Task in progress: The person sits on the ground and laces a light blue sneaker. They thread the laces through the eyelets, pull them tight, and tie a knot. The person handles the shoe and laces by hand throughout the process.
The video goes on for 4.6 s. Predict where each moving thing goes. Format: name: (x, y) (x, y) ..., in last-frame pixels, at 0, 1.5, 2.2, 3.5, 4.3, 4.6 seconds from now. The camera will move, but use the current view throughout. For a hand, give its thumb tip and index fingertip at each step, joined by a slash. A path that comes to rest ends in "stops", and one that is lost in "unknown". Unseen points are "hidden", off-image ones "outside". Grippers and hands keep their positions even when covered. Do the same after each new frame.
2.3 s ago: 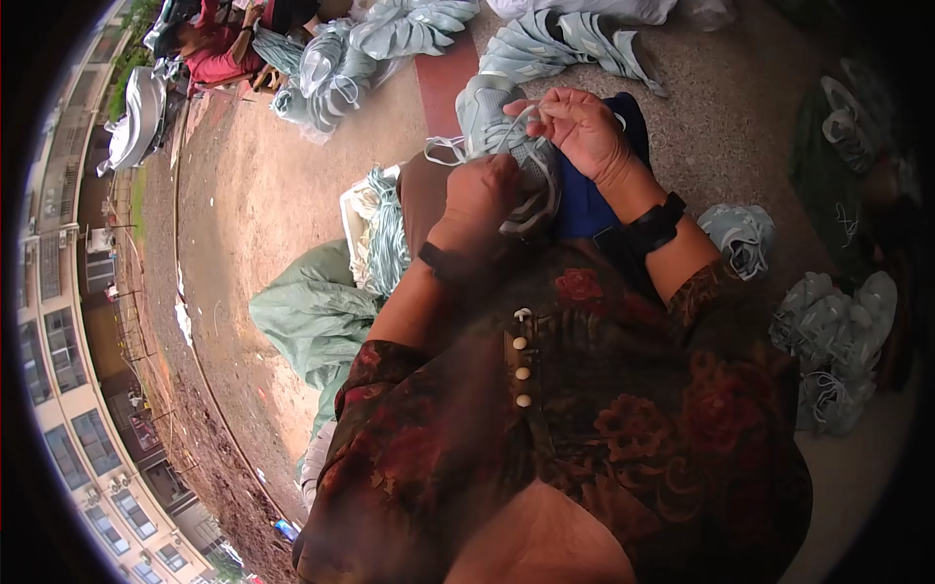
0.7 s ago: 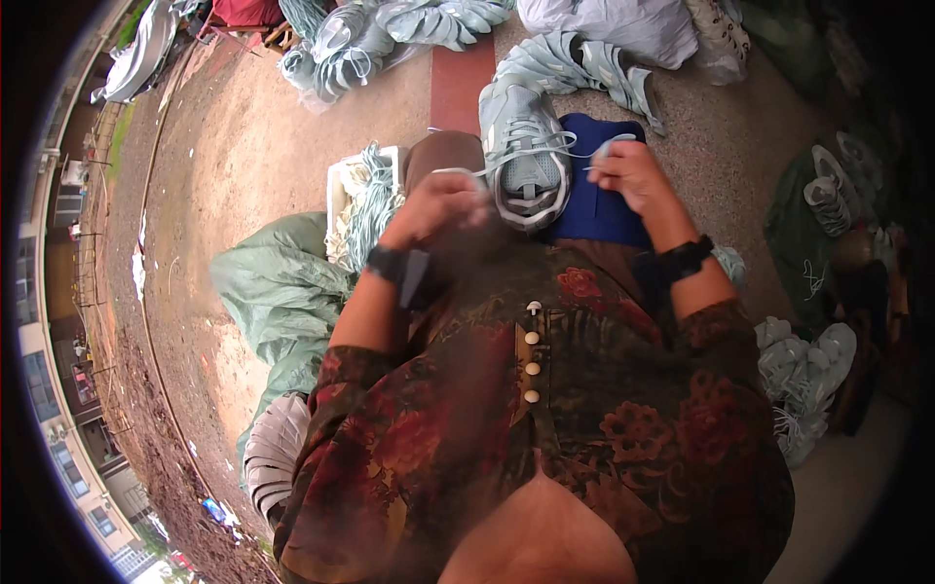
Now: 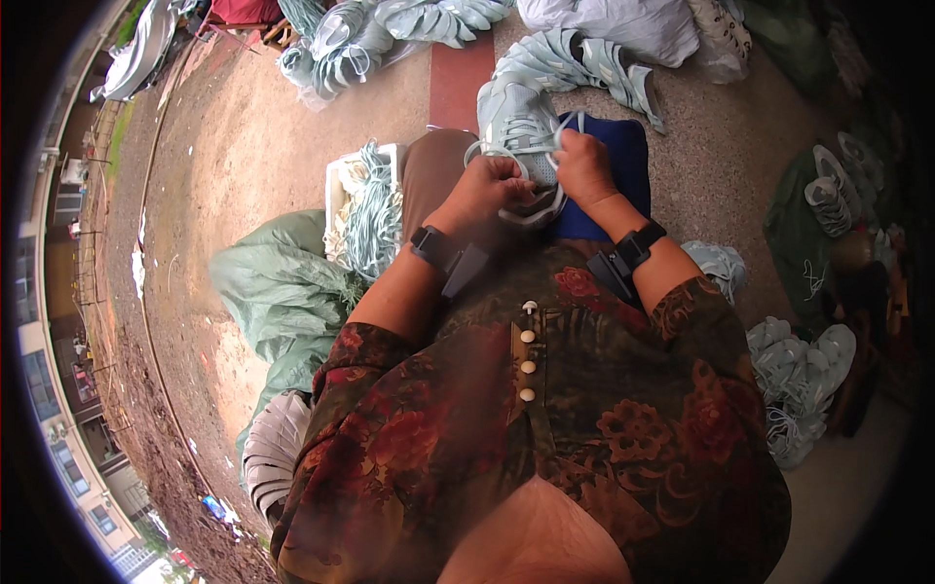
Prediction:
light blue sneaker upper: (520, 146) (518, 154) (518, 149) (520, 154) (630, 104) (625, 94)
light blue sneaker upper: hidden hidden hidden hidden (519, 142) (432, 111)
left hand: (530, 184)/(528, 188) (479, 163)/(476, 165) (498, 152)/(491, 153) (481, 155)/(473, 138) (539, 211)/(535, 200) (412, 149)/(404, 131)
right hand: (557, 152)/(566, 152) (514, 179)/(512, 181) (516, 176)/(503, 170) (534, 218)/(533, 206) (665, 134)/(672, 106) (639, 146)/(641, 112)

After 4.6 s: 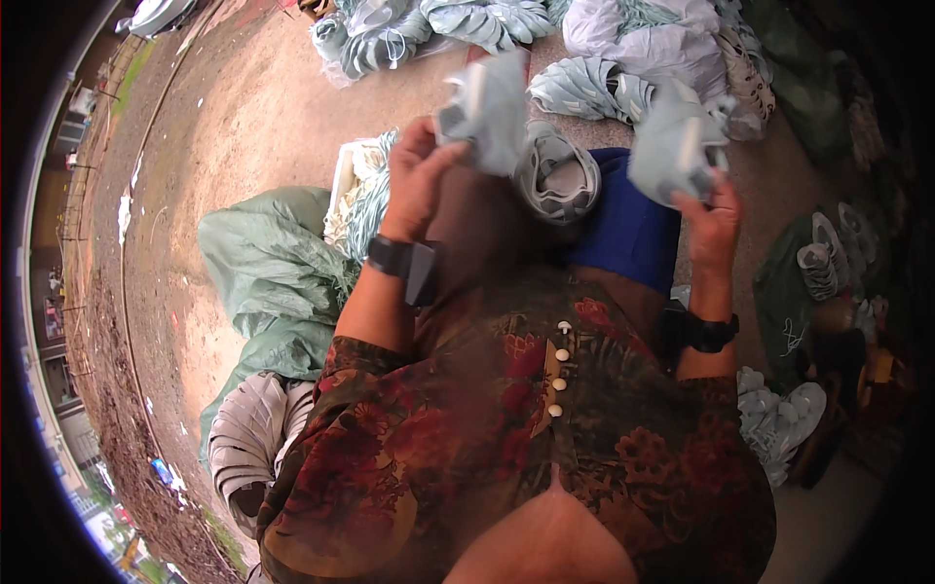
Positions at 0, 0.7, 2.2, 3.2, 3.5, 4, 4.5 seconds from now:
light blue sneaker upper: (486, 114) (560, 163) stops
light blue shoelace: hidden hidden hidden (497, 175) (487, 191) (470, 185) (465, 187)
left hand: (463, 147)/(457, 127) (567, 237)/(574, 226) (401, 198)/(397, 199) (419, 175)/(417, 173) (376, 210)/(370, 211) (579, 162)/(575, 148) (566, 175)/(562, 156)
right hand: (677, 194)/(685, 163) (642, 154)/(640, 149) (661, 189)/(667, 178) (580, 184)/(578, 191) (597, 186)/(599, 191) (565, 170)/(561, 168) (556, 176)/(557, 178)

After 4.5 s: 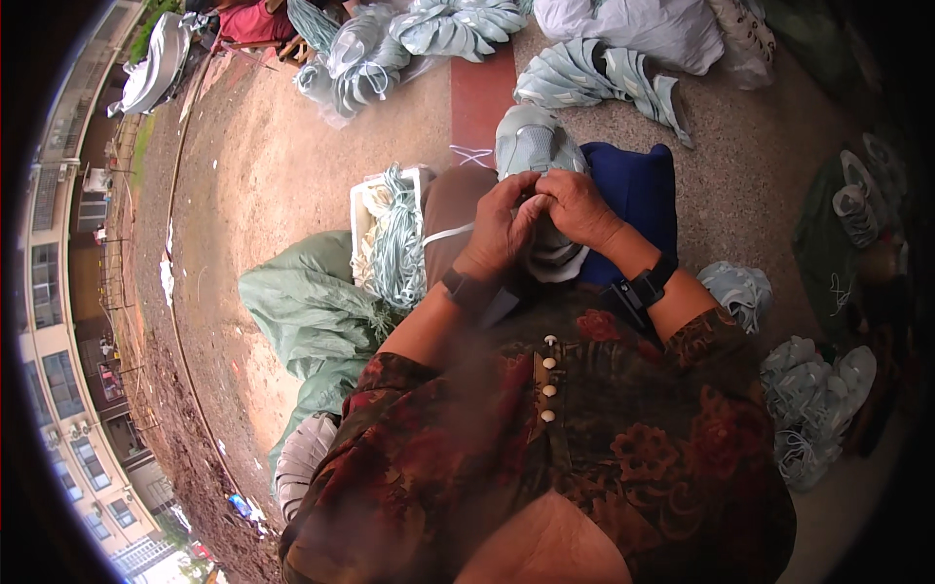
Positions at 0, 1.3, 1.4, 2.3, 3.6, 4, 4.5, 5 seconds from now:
light blue shoelace: (450, 232) (425, 244) (427, 241) (437, 224) (442, 219) (448, 208) stops
left hand: (546, 199)/(540, 177) (519, 174)/(518, 171) (518, 172)/(517, 171) (520, 169)/(520, 170) (524, 173)/(521, 170) (533, 168)/(526, 163) (539, 166)/(527, 161) (540, 170)/(528, 164)
right hand: (542, 196)/(544, 197) (546, 159)/(543, 155) (543, 157)/(544, 150) (539, 169)/(545, 157) (547, 163)/(554, 154) (557, 167)/(558, 162) (553, 160)/(556, 157) (557, 169)/(558, 157)

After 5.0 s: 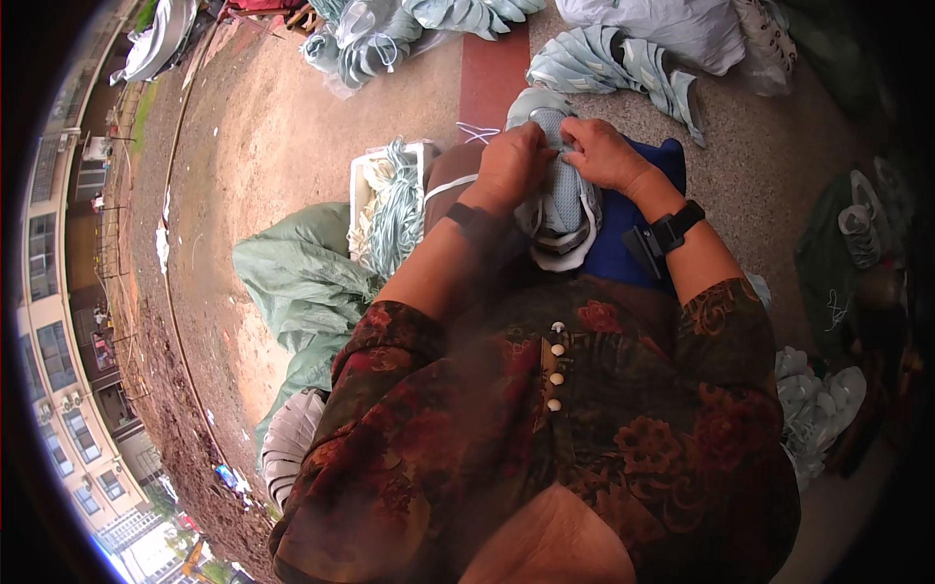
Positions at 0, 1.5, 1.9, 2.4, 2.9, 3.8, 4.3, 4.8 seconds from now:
light blue shoelace: (450, 185) (544, 149) (560, 145) (557, 141) (535, 150) (529, 155) (520, 154) (497, 166)
left hand: (551, 154)/(538, 146) (445, 175)/(440, 171) (356, 212)/(353, 204) (289, 281)/(289, 277) (319, 320)/(316, 328) (348, 340)/(341, 344) (393, 253)/(398, 250) (575, 166)/(570, 160)
right hand: (568, 154)/(570, 142) (654, 131)/(658, 134) (876, 261)/(880, 264) (774, 223)/(783, 231) (583, 142)/(591, 148) (576, 144)/(575, 143) (569, 140)/(580, 142) (586, 152)/(583, 150)

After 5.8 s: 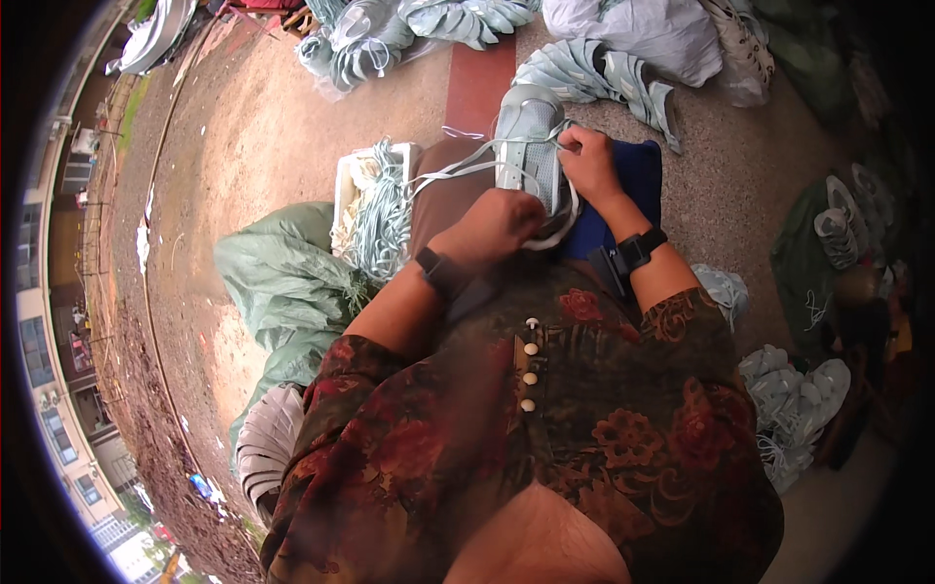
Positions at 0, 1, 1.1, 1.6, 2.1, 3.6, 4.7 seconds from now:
light blue shoelace: (500, 149) (439, 167) (443, 166) (448, 163) (442, 166) (552, 149) (536, 133)
left hand: (536, 222)/(539, 217) (520, 136)/(515, 133) (526, 141)/(521, 135) (536, 149)/(524, 149) (520, 155)/(522, 150) (540, 213)/(554, 207) (535, 129)/(536, 128)
right hand: (563, 147)/(561, 142) (536, 158)/(535, 143) (540, 154)/(537, 145) (543, 142)/(540, 142) (528, 156)/(536, 151) (618, 143)/(612, 145) (540, 136)/(533, 136)

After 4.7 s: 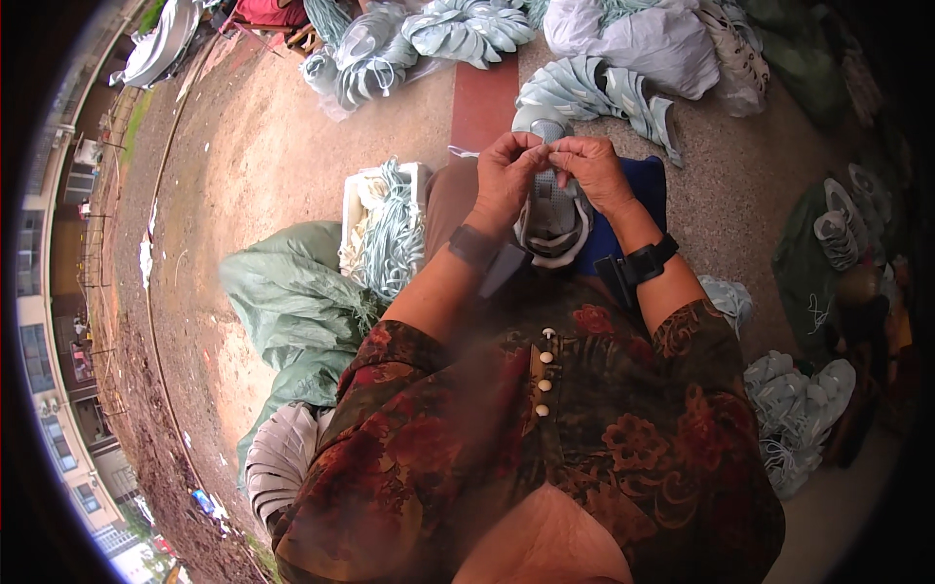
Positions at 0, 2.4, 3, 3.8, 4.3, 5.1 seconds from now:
light blue shoelace: (546, 152) hidden (550, 247) (560, 236) (559, 234) (581, 253)
left hand: (546, 148)/(547, 147) (508, 132)/(512, 135) (581, 221)/(565, 217) (584, 221)/(563, 221) (581, 219)/(563, 220) (599, 254)/(586, 250)

